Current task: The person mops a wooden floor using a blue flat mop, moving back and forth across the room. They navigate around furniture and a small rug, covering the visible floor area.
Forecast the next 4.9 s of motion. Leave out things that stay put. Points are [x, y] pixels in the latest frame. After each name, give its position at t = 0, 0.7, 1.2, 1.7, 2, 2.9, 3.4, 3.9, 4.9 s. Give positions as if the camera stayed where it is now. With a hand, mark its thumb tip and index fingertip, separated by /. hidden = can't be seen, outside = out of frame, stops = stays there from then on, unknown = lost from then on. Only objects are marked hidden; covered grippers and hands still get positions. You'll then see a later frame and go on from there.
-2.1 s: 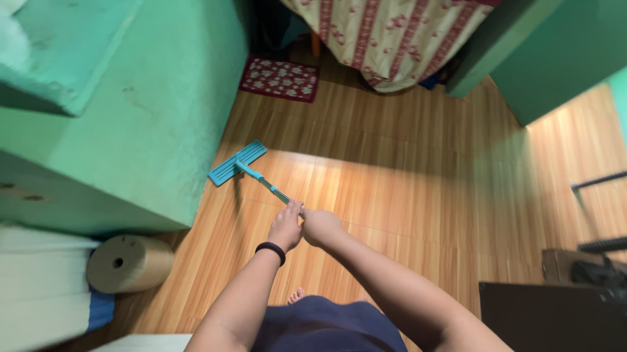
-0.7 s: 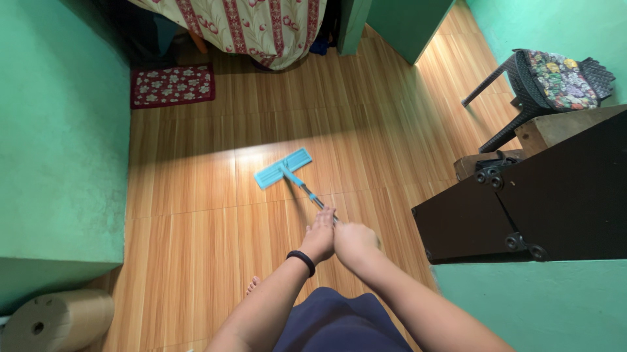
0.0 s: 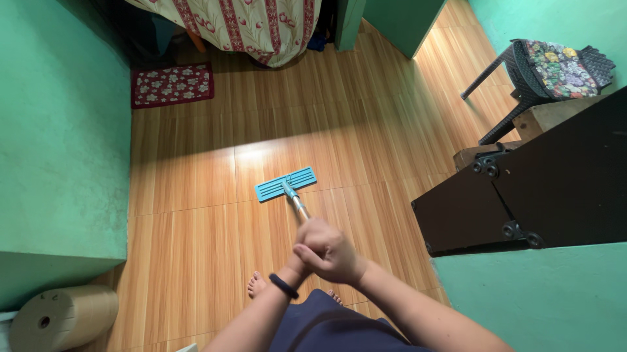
blue flat mop: [290, 191] [285, 169] [279, 144] [291, 161] [296, 136] [334, 138] [349, 150] [365, 141] [395, 153]
left hand: [329, 235]/[327, 233] [317, 213]/[322, 212] [291, 203]/[290, 205] [299, 221]/[298, 227] [302, 209]/[298, 208] [336, 196]/[334, 200] [349, 199]/[348, 202] [375, 206]/[372, 203] [403, 223]/[402, 219]
right hand: [299, 245]/[311, 252] [273, 207]/[287, 219] [249, 208]/[264, 214] [256, 226]/[269, 236] [265, 199]/[277, 210] [308, 170]/[316, 182] [325, 180]/[334, 188] [339, 204]/[354, 214] [389, 198]/[395, 209]

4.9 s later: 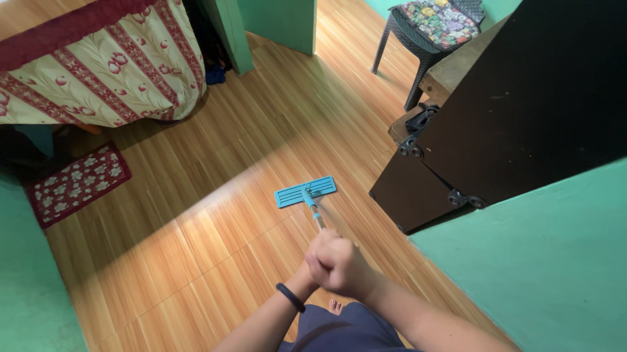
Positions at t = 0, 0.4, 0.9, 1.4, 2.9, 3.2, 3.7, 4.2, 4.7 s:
blue flat mop: [309, 198] [305, 170] [322, 180] [313, 176] [256, 190] [258, 218] [240, 210] [259, 247] [247, 232]
left hand: [348, 255]/[347, 251] [332, 240]/[332, 236] [359, 271]/[357, 258] [356, 236]/[353, 229] [318, 241]/[316, 232] [334, 264]/[326, 258] [317, 252]/[313, 248] [359, 256]/[357, 251] [356, 258]/[355, 252]
right hand: [313, 261]/[324, 268] [306, 253]/[321, 256] [333, 272]/[350, 279] [337, 228]/[351, 235] [298, 244]/[304, 237] [317, 261]/[324, 254] [305, 253]/[312, 245] [351, 255]/[353, 244] [353, 254]/[356, 249]

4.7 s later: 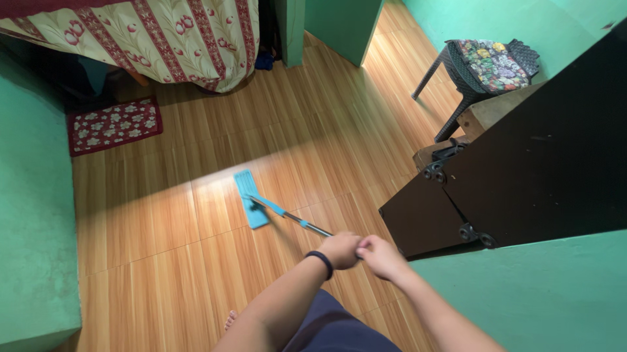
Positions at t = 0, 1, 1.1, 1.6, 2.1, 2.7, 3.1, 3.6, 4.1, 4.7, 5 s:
blue flat mop: [265, 202] [206, 188] [197, 184] [187, 186] [148, 179] [139, 178] [134, 154] [139, 144] [183, 192] [179, 156] [183, 140]
left hand: [360, 255]/[360, 250] [290, 223]/[285, 216] [281, 224]/[275, 218] [262, 235]/[261, 224] [211, 224]/[210, 213] [204, 221]/[208, 213] [179, 228]/[166, 207] [165, 227]/[154, 205] [260, 247]/[261, 231] [218, 211]/[218, 191] [217, 219]/[208, 196]
right hand: [358, 250]/[362, 246] [283, 225]/[290, 218] [271, 227]/[280, 218] [251, 233]/[255, 222] [200, 226]/[209, 222] [184, 228]/[194, 227] [178, 202]/[184, 198] [194, 176]/[199, 175] [253, 248]/[265, 233] [213, 206]/[219, 198] [218, 176]/[220, 170]

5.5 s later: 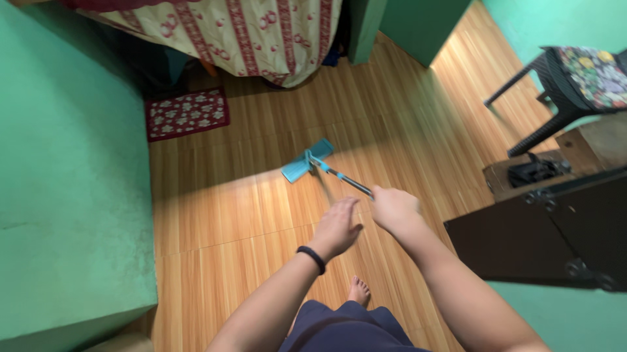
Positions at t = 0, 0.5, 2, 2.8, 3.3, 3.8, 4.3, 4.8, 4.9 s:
blue flat mop: [319, 164] [343, 184] [384, 199] [372, 139] [402, 167] [422, 175] [412, 140] [422, 137] [431, 153]
left hand: [362, 225]/[357, 199] [396, 235]/[397, 224] [436, 283]/[452, 253] [397, 216]/[393, 183] [447, 228]/[452, 196] [462, 253]/[465, 244] [425, 219]/[427, 190] [431, 223]/[432, 190] [452, 228]/[457, 196]
right hand: [378, 202]/[377, 198] [396, 233]/[403, 229] [456, 275]/[454, 265] [396, 188]/[398, 190] [466, 216]/[465, 216] [473, 250]/[470, 244] [426, 201]/[426, 203] [463, 192]/[462, 192] [482, 211]/[482, 213]

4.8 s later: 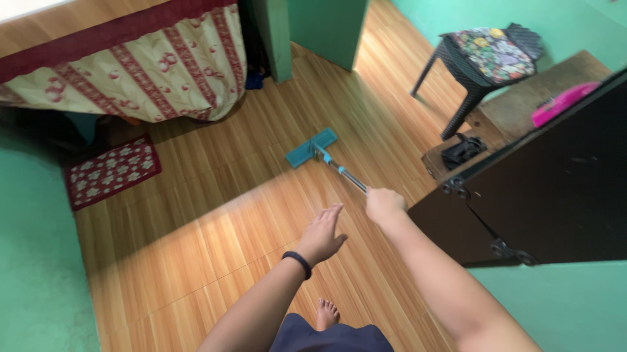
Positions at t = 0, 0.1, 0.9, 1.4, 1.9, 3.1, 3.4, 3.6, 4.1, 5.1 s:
blue flat mop: [321, 153] [331, 168] [348, 149] [355, 153] [353, 158] [353, 173] [345, 167] [341, 158] [334, 141] [395, 269]
left hand: [345, 238]/[340, 204] [365, 238]/[363, 204] [386, 201]/[387, 193] [403, 198]/[398, 192] [400, 218]/[403, 211] [416, 242]/[419, 228] [396, 236]/[403, 223] [380, 222]/[386, 210] [350, 204]/[356, 196] outside
right hand: [371, 197]/[372, 196] [388, 213]/[391, 214] [387, 203]/[387, 205] [397, 196]/[397, 196] [396, 213]/[399, 217] [413, 233]/[424, 236] [397, 225]/[403, 227] [378, 215]/[386, 216] [351, 209]/[356, 204] outside

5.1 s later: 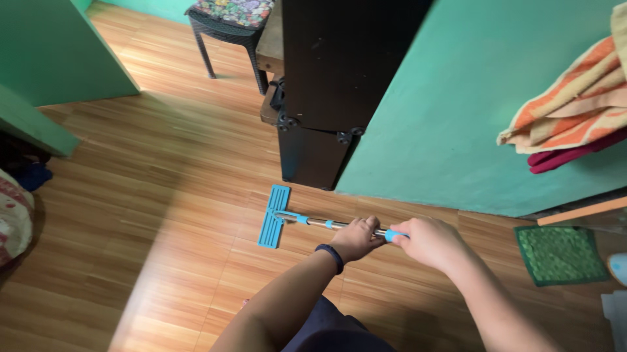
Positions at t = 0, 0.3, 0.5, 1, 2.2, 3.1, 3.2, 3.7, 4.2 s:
blue flat mop: [289, 217] [292, 214] [291, 209] [260, 188] [191, 167] [188, 154] [183, 147] [157, 117] [150, 103]
left hand: [387, 241]/[374, 228] [381, 231]/[375, 222] [383, 222]/[376, 215] [355, 211]/[350, 206] [263, 200]/[261, 190] [262, 192]/[260, 186] [256, 183]/[254, 176] [224, 154]/[210, 133] [226, 150]/[206, 137]
right hand: [394, 241]/[393, 230] [395, 233]/[395, 221] [398, 223]/[398, 212] [368, 213]/[370, 205] [252, 200]/[255, 192] [248, 190]/[256, 190] [244, 181]/[251, 181] [216, 143]/[221, 143] [216, 124]/[213, 121]

